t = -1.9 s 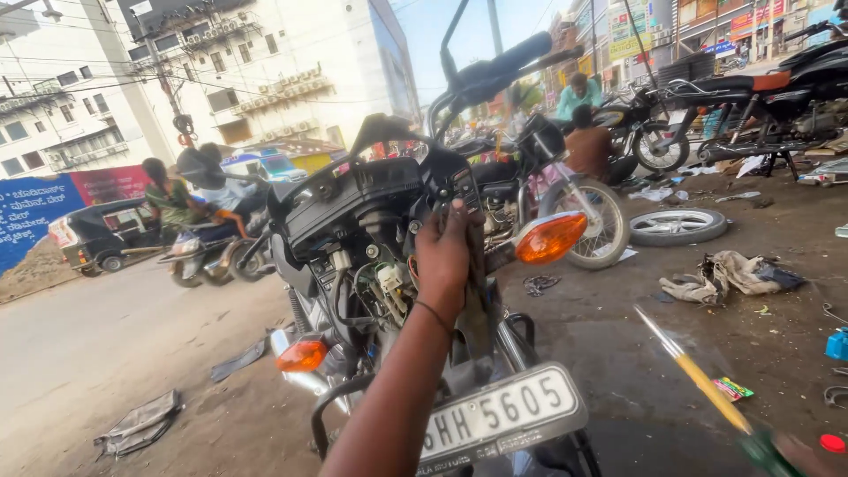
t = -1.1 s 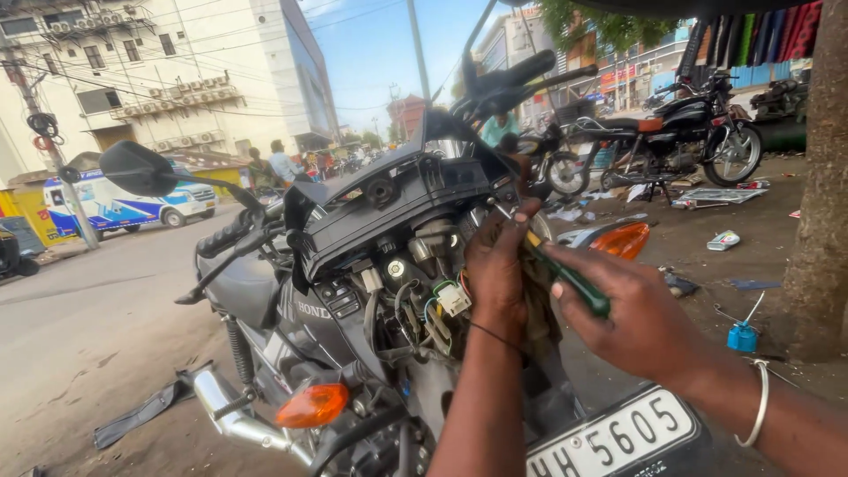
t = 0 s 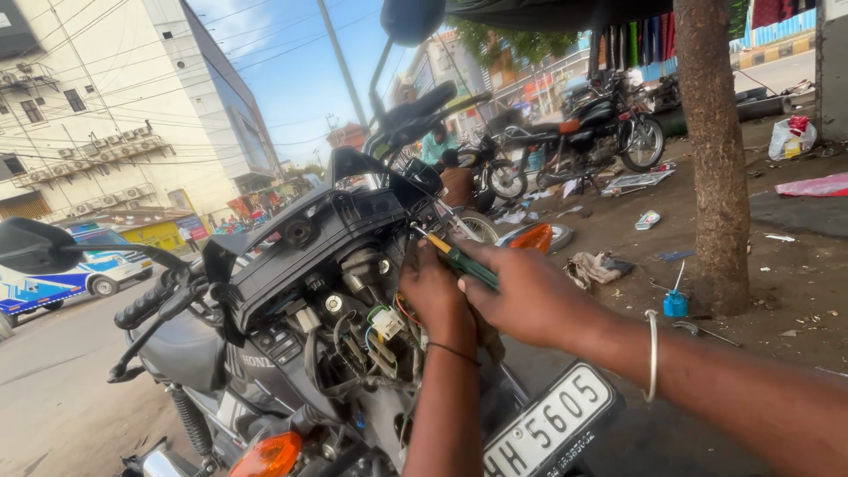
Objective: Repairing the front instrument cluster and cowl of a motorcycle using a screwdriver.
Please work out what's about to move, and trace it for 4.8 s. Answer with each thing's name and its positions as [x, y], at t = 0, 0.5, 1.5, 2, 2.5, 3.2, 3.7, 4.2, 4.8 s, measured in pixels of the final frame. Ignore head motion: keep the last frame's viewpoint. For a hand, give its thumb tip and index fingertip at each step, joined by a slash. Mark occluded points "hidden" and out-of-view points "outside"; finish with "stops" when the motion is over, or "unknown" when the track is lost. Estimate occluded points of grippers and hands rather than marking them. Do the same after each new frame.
green-handled screwdriver with yellow shaft: [454, 256] [477, 248] [501, 261] [521, 242] [569, 223] [558, 242] [531, 266] [513, 255] [534, 263]
olive-brown rag: [485, 331] [469, 325] hidden hidden hidden hidden hidden hidden hidden
left hand: [430, 243]/[435, 234] [429, 242]/[434, 235] [420, 275]/[436, 262] [458, 261]/[448, 241] [486, 263]/[474, 246] [507, 221]/[478, 235] [480, 227]/[467, 257] [496, 243]/[476, 253] [476, 249]/[473, 258]
right hand: [456, 273]/[454, 222] [471, 270]/[490, 234] [471, 356]/[470, 330] [514, 335]/[510, 317] [571, 327]/[572, 287] [568, 295]/[574, 269] [545, 311]/[535, 262] [584, 288]/[560, 262] [544, 291]/[516, 240]

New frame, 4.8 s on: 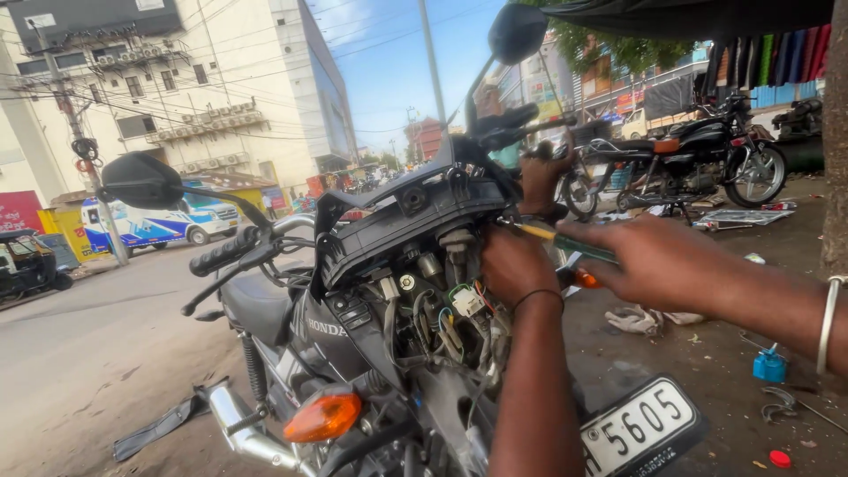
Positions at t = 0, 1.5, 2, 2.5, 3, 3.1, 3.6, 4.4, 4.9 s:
green-handled screwdriver with yellow shaft: [562, 240] [557, 230] [548, 227] [552, 220] [544, 226] [549, 227] [546, 221] [541, 240] [548, 235]
left hand: [509, 226]/[505, 235] [509, 221]/[505, 224] [501, 221]/[503, 225] [503, 218]/[501, 223] [507, 219]/[502, 222] [506, 217]/[500, 219] [507, 218]/[498, 223] [508, 208]/[495, 217] [494, 217]/[498, 223]
right hand: [568, 268]/[548, 216] [604, 266]/[583, 213] [616, 246]/[550, 226] [576, 235]/[593, 216] [560, 238]/[576, 216] [569, 246]/[583, 228] [571, 245]/[583, 220] [579, 276]/[551, 258] [580, 267]/[569, 252]

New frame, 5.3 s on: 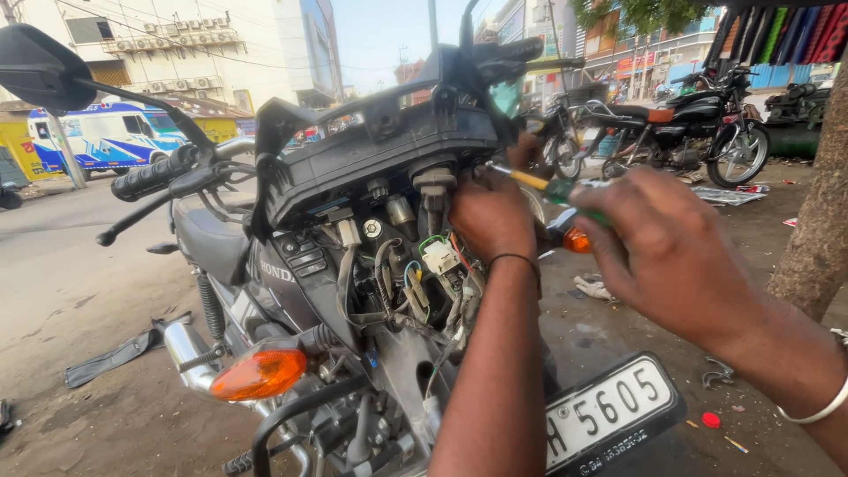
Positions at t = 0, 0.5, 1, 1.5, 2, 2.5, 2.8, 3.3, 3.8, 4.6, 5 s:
green-handled screwdriver with yellow shaft: [556, 191] [558, 197] [572, 198] [577, 206] [565, 213] [569, 216] [572, 210] [570, 212] [581, 211] stops
olive-brown rag: hidden hidden hidden [537, 268] [537, 255] [537, 262] [534, 252] [542, 245] [546, 253] [542, 264] [544, 264]
left hand: [489, 167]/[489, 181] [487, 167]/[489, 182] [490, 171]/[489, 178] [495, 174]/[489, 183] [482, 180]/[500, 174] [477, 176]/[488, 171] [495, 162]/[490, 160] [501, 168]/[493, 178] [502, 163]/[495, 176] [492, 185]/[495, 181] [486, 182]/[491, 181]
right hand: [588, 216]/[595, 199] [580, 239]/[586, 216] [595, 237]/[596, 207] [609, 216]/[590, 216] [621, 263]/[571, 227] [615, 270]/[579, 242] [582, 234]/[612, 196] [580, 262]/[589, 191] [588, 251]/[623, 193] [614, 267]/[602, 252] [607, 266]/[603, 224]

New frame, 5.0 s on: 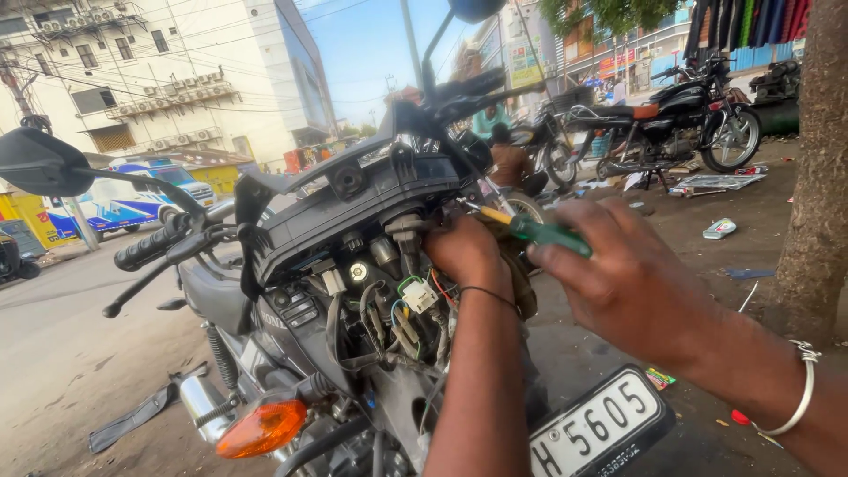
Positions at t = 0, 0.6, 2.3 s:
green-handled screwdriver with yellow shaft: [526, 228] [511, 227] outside
left hand: [452, 206]/[458, 204] [454, 205]/[454, 202] outside
right hand: [558, 272]/[545, 235] [535, 271]/[534, 262] outside

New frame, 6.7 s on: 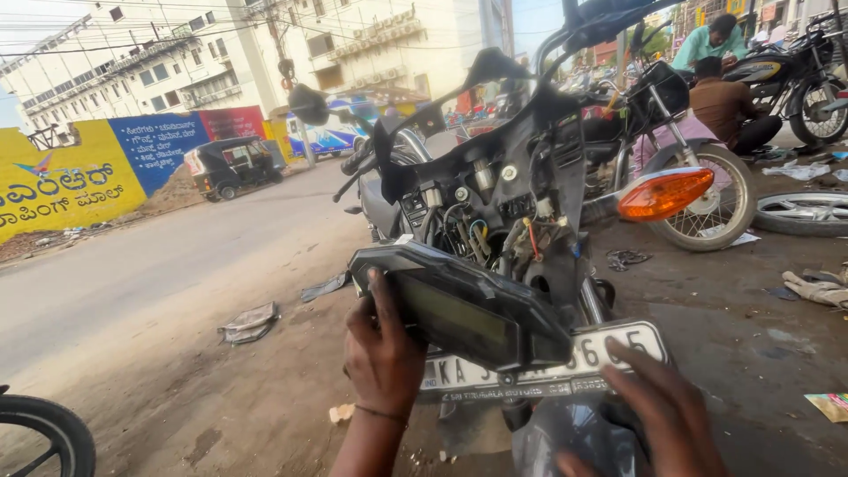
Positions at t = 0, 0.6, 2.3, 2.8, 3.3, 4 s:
black digital instrument cluster: [457, 307] [448, 333] hidden [511, 358] stops
left hand: [408, 313]/[385, 278] [408, 365]/[330, 325] outside outside [355, 340]/[364, 356] [309, 263]/[317, 272]
right hand: [545, 420]/[593, 339] [484, 372]/[507, 291] unknown

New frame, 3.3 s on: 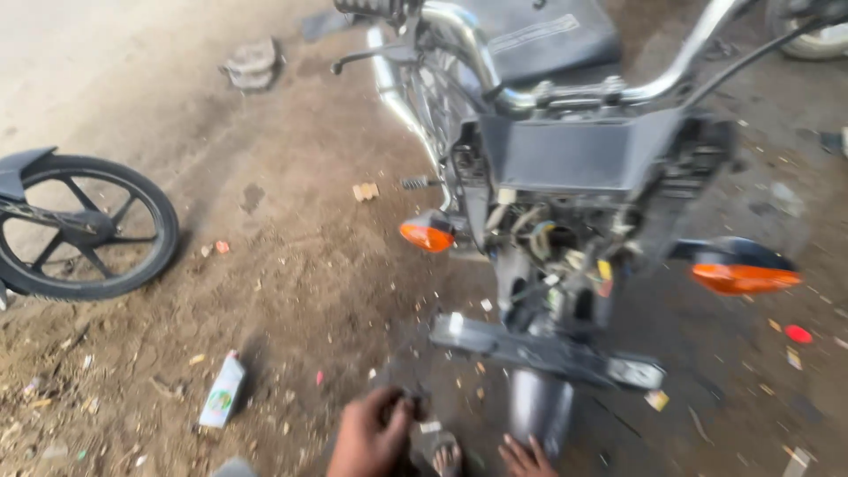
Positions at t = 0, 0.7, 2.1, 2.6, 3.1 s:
left hand: [405, 401]/[411, 399] [352, 290]/[359, 288] [435, 374]/[435, 359] [428, 370]/[426, 359] [426, 374]/[424, 363]
right hand: outside/[509, 463] [454, 421]/[482, 425] [389, 423]/[390, 419] [369, 437]/[379, 439] [355, 431]/[361, 434]

